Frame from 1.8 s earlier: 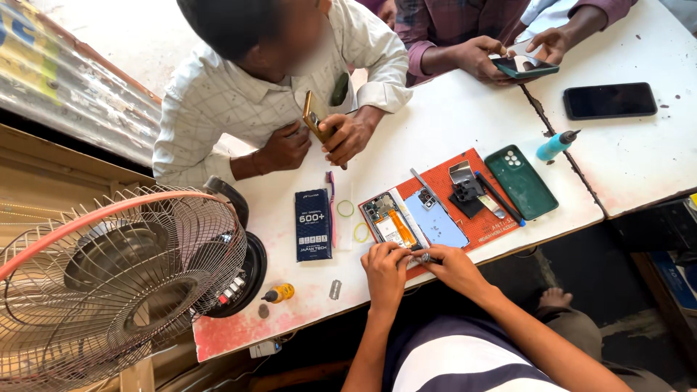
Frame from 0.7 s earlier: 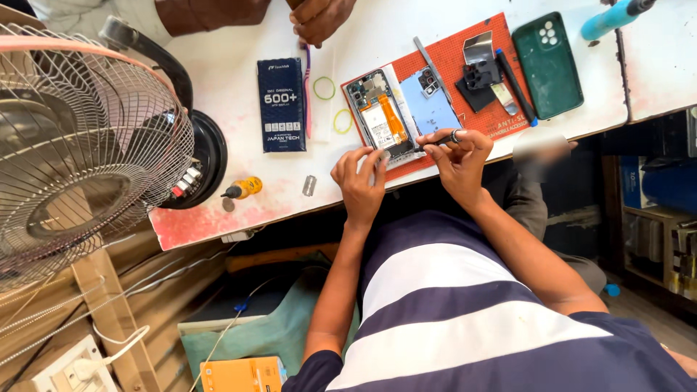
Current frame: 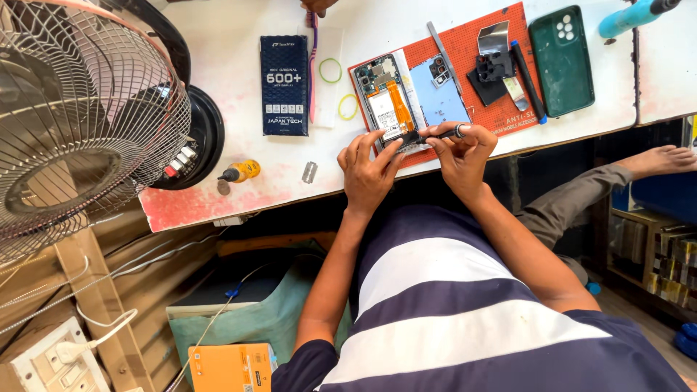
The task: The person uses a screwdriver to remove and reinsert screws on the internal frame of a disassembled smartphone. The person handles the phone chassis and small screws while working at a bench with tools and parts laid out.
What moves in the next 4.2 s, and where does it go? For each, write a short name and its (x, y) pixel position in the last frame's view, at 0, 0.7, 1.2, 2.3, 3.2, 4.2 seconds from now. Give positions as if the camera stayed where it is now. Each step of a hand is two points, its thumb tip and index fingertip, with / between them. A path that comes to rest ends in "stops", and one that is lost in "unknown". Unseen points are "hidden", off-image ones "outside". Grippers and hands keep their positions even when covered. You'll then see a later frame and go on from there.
small black precision screwdriver: (442, 134) (444, 132) (439, 136) (423, 141) (418, 148) (487, 96)
right hand: (431, 141)/(461, 127) (432, 140)/(460, 126) (429, 143)/(455, 130) (417, 154)/(436, 141) (418, 155)/(427, 144) (477, 117)/(514, 84)

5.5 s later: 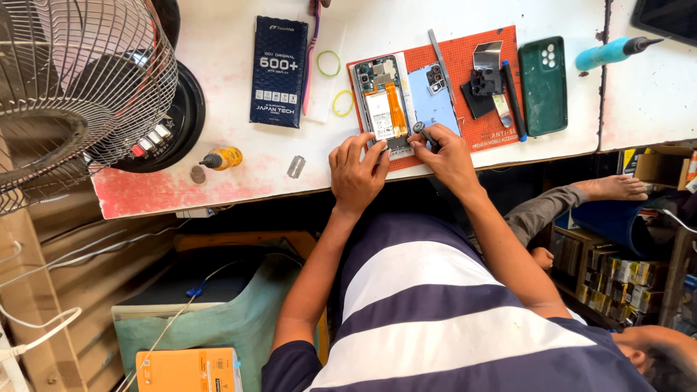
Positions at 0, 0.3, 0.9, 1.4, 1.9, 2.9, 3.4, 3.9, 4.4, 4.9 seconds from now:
small black precision screwdriver: (424, 134) (427, 134) (447, 140) (445, 140) (446, 137) (427, 141) (434, 146) (437, 145) (429, 146) (456, 103)
right hand: (415, 145)/(413, 138) (420, 140)/(417, 137) (433, 146)/(467, 132) (431, 145)/(464, 132) (433, 143)/(467, 129) (422, 150)/(444, 139) (426, 149)/(451, 143) (423, 147)/(452, 138) (428, 146)/(441, 137) (449, 118)/(455, 95)

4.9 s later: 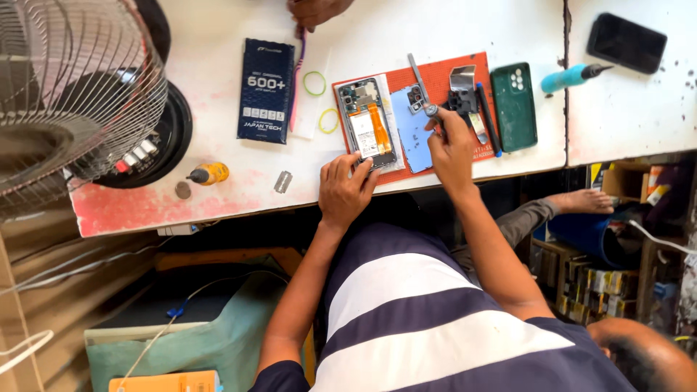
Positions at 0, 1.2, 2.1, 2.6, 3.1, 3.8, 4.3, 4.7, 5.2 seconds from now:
small black precision screwdriver: (435, 120) (380, 158) (399, 146) (397, 145) (399, 147) (401, 144) (398, 146) (394, 144) (392, 147)
left hand: (375, 170)/(368, 160) (362, 165)/(358, 156) (368, 167)/(365, 160) (368, 167)/(366, 161) (368, 167)/(365, 160) (369, 169)/(367, 160) stops
right hand: (429, 134)/(433, 112) (379, 161)/(380, 152) (390, 152)/(417, 139) (388, 153)/(414, 139) (390, 153)/(416, 140) (391, 152)/(419, 137) (393, 154)/(415, 139) (388, 158)/(411, 144) (386, 158)/(409, 146)

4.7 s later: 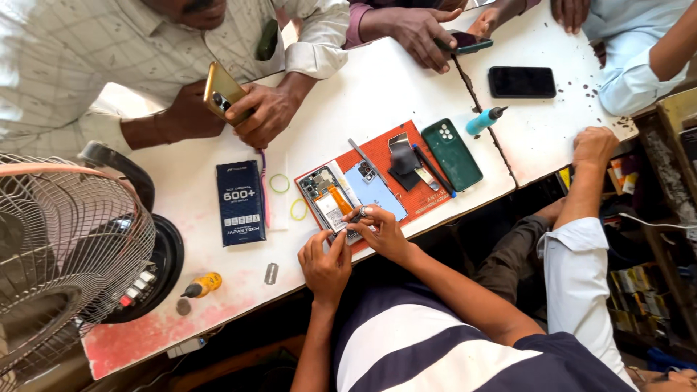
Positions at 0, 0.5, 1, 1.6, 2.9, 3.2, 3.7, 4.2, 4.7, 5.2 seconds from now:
small black precision screwdriver: (354, 216) (352, 219) (349, 219) (348, 226) (350, 226) (348, 227) (347, 229) (355, 213) (378, 201) (370, 199)
right hand: (354, 228)/(365, 212) (352, 229)/(363, 215) (353, 229)/(356, 215) (350, 236)/(355, 225) (353, 233)/(363, 220) (350, 232)/(359, 221) (348, 238)/(355, 230) (359, 219)/(367, 200) (372, 204)/(377, 199) (367, 205)/(372, 202)

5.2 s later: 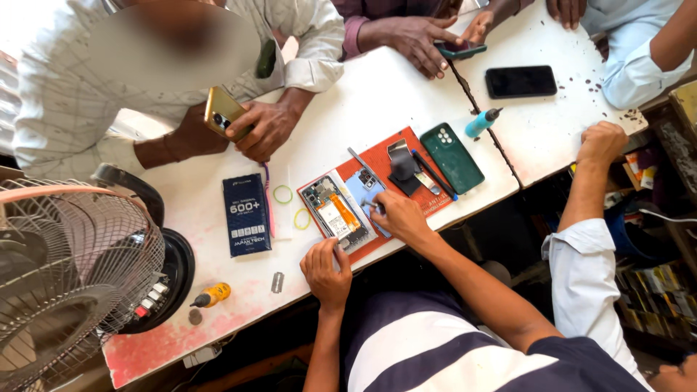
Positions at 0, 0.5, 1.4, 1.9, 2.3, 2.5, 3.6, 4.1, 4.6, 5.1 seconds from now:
small black precision screwdriver: (372, 206) (367, 229) (376, 225) (383, 221) (453, 196) (459, 201) (402, 224) (357, 238) (350, 232) (343, 237)
left hand: (340, 247)/(335, 239) (359, 249)/(354, 247) (351, 252)/(356, 251) (358, 244)/(357, 244) (383, 215)/(380, 214) (383, 213)/(380, 213) (368, 238)/(367, 239) (338, 251)/(337, 247) (324, 254)/(335, 240) (320, 252)/(328, 239)
right hand: (369, 212)/(375, 209) (364, 240)/(362, 245) (371, 239)/(391, 212) (380, 229)/(404, 203) (437, 203)/(471, 183) (440, 205)/(477, 188) (388, 232)/(420, 210) (359, 244)/(367, 230) (351, 238)/(356, 228) (344, 243)/(349, 234)

